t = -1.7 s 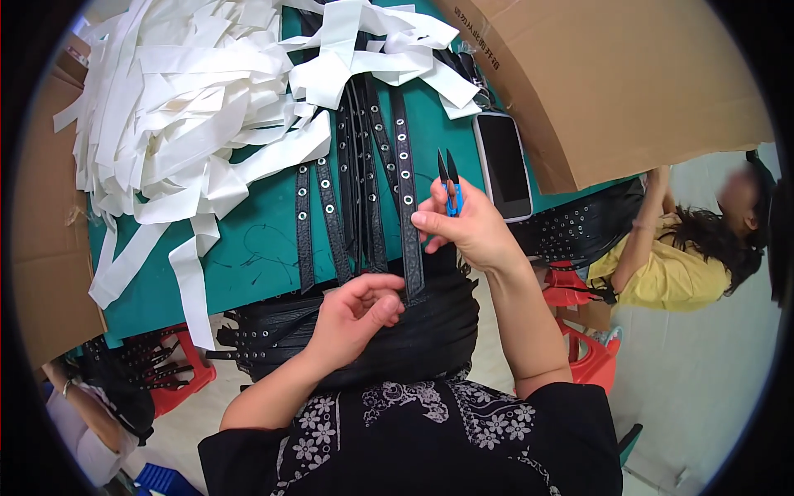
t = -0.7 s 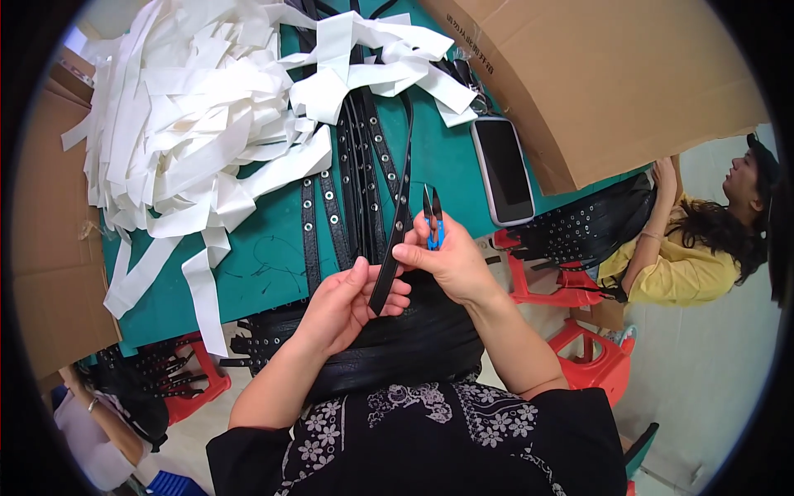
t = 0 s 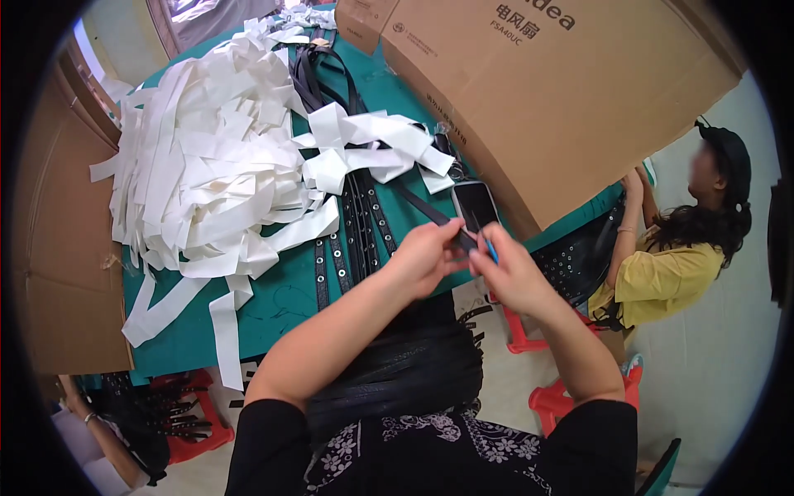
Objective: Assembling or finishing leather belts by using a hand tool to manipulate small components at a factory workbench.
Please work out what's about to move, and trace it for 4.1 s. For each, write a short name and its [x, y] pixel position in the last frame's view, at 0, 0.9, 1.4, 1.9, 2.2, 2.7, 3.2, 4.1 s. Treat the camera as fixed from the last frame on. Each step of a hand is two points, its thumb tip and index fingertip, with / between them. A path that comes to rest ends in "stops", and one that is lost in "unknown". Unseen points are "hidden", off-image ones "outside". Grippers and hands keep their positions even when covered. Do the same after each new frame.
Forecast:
blue-handled thread snips: [488, 246] [480, 296] [406, 281] [416, 331] [408, 317] [405, 317] [425, 280] [382, 317]
black leather belt with eyelets: [428, 211] [405, 334] [361, 350] [361, 345] [369, 348] [367, 350] [365, 350] [356, 348]
left hand: [452, 220]/[465, 226] [413, 345]/[429, 332] [358, 337]/[376, 335] [358, 334]/[368, 316] [369, 343]/[378, 321] [366, 341]/[380, 322] [358, 329]/[387, 325] [358, 325]/[376, 313]
right hand: [474, 254]/[487, 253] [450, 305]/[467, 299] [380, 282]/[399, 282] [416, 339]/[417, 330] [402, 322]/[407, 318] [395, 323]/[407, 313] [402, 294]/[416, 285] [389, 326]/[390, 305]

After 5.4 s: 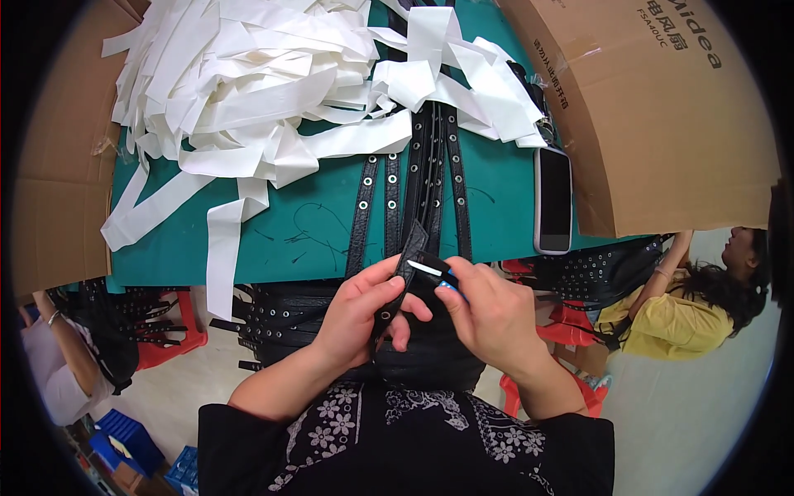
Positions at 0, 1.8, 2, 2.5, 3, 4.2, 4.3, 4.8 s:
blue-handled thread snips: [439, 275] [446, 255] [446, 254] [486, 309] [463, 330] [489, 256] [491, 257] [520, 297]
black leather belt with eyelets: [392, 301] [401, 301] [401, 301] [407, 320] [421, 320] hidden hidden hidden
black leather belt with eyelets: [455, 167] [455, 167] [455, 167] [455, 167] [455, 167] [458, 178] [461, 180] [458, 195]
left hand: [398, 278]/[423, 263] [407, 286]/[417, 252] [409, 283]/[418, 249] [394, 263]/[419, 236] [376, 239]/[407, 223] [286, 298]/[284, 283] [384, 296]/[392, 286] [465, 252]/[467, 266]
right hand: [446, 290]/[454, 263] [455, 268]/[460, 248] [457, 268]/[463, 247] [474, 318]/[473, 319] [430, 347]/[452, 339] [465, 266]/[486, 270] [468, 258]/[485, 264] [499, 303]/[510, 292]

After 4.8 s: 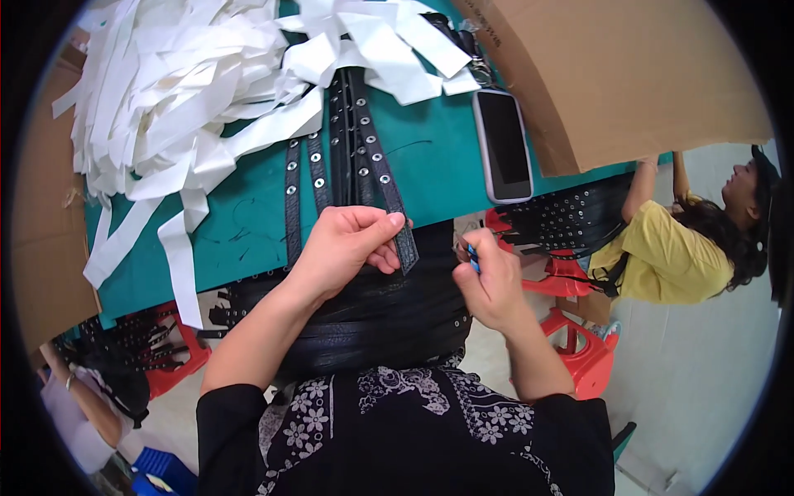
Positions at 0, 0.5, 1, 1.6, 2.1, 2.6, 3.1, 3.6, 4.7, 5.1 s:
blue-handled thread snips: [471, 255] [430, 277] [425, 278] [419, 269] [416, 271] [452, 248] [446, 264] [441, 266] [446, 255] [441, 245]
left hand: [399, 217]/[408, 231] [396, 230]/[398, 247] [393, 227]/[387, 255] [389, 229]/[392, 249] [389, 229]/[392, 252] [396, 227]/[399, 248] [398, 225]/[400, 238] [396, 235]/[388, 250] [396, 240]/[383, 253] [389, 239]/[388, 256]
right hand: [447, 266]/[461, 252] [431, 288]/[440, 266] [426, 288]/[434, 265] [420, 278]/[428, 257] [415, 278]/[424, 260] [427, 258]/[440, 251] [437, 260]/[425, 248] [440, 276]/[448, 256] [440, 267]/[448, 249] [438, 253]/[447, 236]

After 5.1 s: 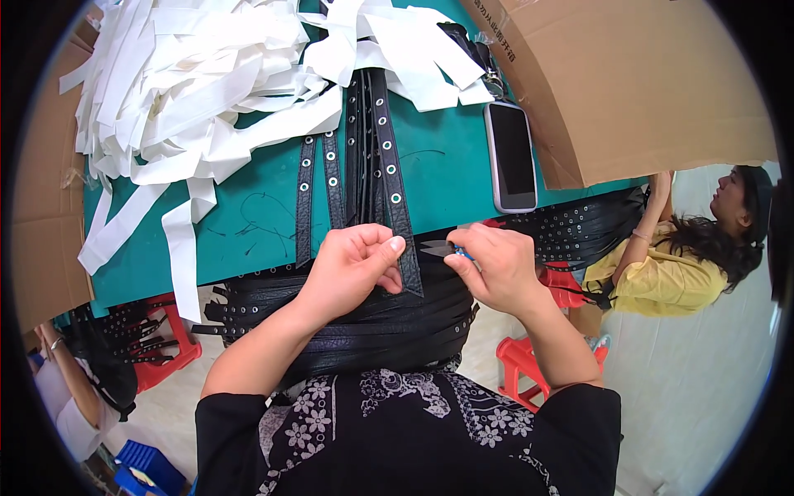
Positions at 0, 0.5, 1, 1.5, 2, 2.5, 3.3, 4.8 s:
blue-handled thread snips: [453, 249] [445, 248] [457, 237] [443, 251] [457, 225] [462, 248] [451, 257] [450, 24]
black leather belt with eyelets: [391, 169] [393, 171] [394, 172] [395, 174] [395, 173] [399, 161] [390, 171] [361, 185]
right hand: [450, 257]/[459, 242] [441, 257]/[449, 238] [449, 249]/[459, 235] [441, 260]/[449, 243] [446, 243]/[451, 234] [424, 278]/[444, 258] [413, 284]/[439, 263] [428, 11]/[432, 12]

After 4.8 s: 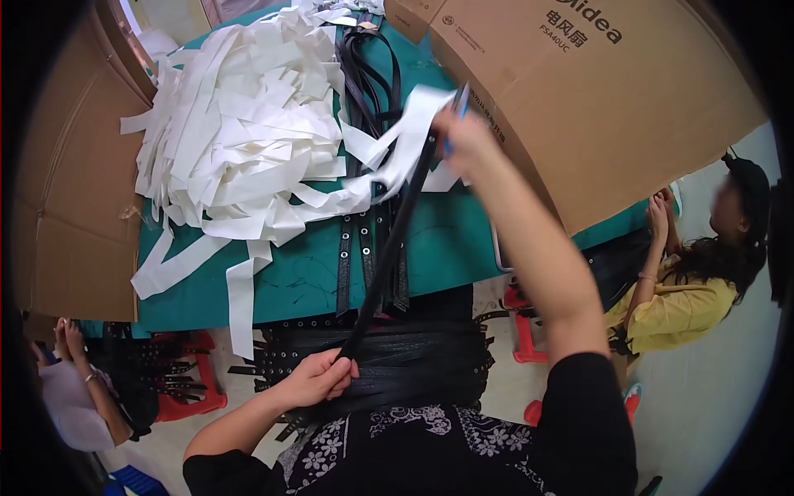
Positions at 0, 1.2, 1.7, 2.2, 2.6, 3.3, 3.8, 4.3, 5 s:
blue-handled thread snips: [454, 122] [459, 233] [501, 220] [510, 248] [493, 320] [552, 226] [452, 313] stops
black leather belt with eyelets: [392, 252] [403, 290] [416, 303] [452, 302] [435, 306] [427, 313] [430, 306] stops
small bunch of white strips: [412, 139] [469, 126] stops
left hand: [349, 363]/[358, 373] [329, 398]/[344, 388] [322, 401]/[334, 386] [431, 326]/[455, 330] [439, 321]/[450, 306] [415, 315]/[435, 324] [418, 314]/[438, 315] [425, 319]/[441, 305] [427, 320]/[436, 298]
right hand: [438, 112]/[440, 112] [432, 243]/[450, 233] [486, 212]/[499, 211] [507, 239]/[508, 237] [455, 312]/[484, 310] [522, 224]/[526, 230] [448, 324]/[461, 306] stops

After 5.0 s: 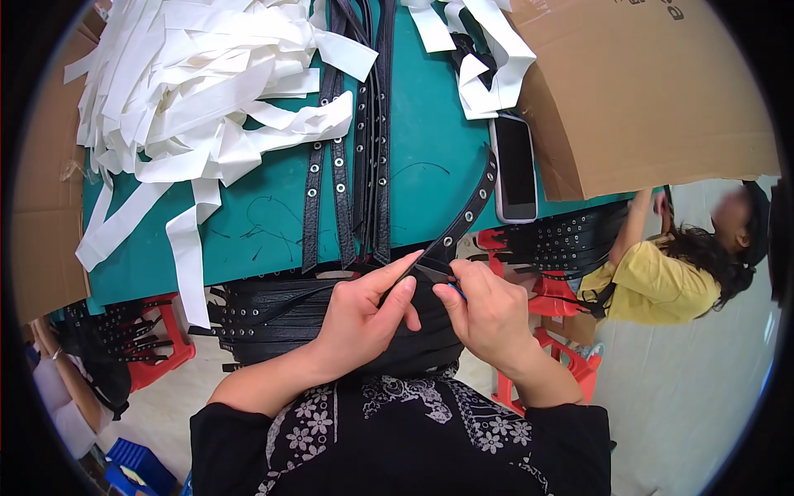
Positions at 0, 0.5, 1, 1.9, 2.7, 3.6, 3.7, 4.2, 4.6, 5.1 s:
blue-handled thread snips: [445, 277] [445, 276] [451, 247] [455, 272] [432, 275] [428, 288] [427, 288] [424, 288] [423, 287] [428, 271]
black leather belt with eyelets: [421, 263] [424, 258] [424, 270] [405, 276] [402, 291] [397, 293] stops
left hand: [414, 285]/[423, 255] [404, 287]/[415, 253] [405, 291]/[408, 262] [410, 296]/[424, 273] [416, 306]/[432, 299] [415, 304]/[428, 305] [414, 303]/[428, 304] [417, 304]/[428, 308] stops
right hand: [440, 289]/[454, 270] [446, 290]/[459, 275] [454, 252]/[450, 233] [461, 282]/[463, 252] [442, 294]/[445, 263] [444, 302]/[445, 275] [440, 302]/[439, 276] [443, 298]/[437, 277] [442, 300]/[435, 277] [427, 276]/[423, 237]

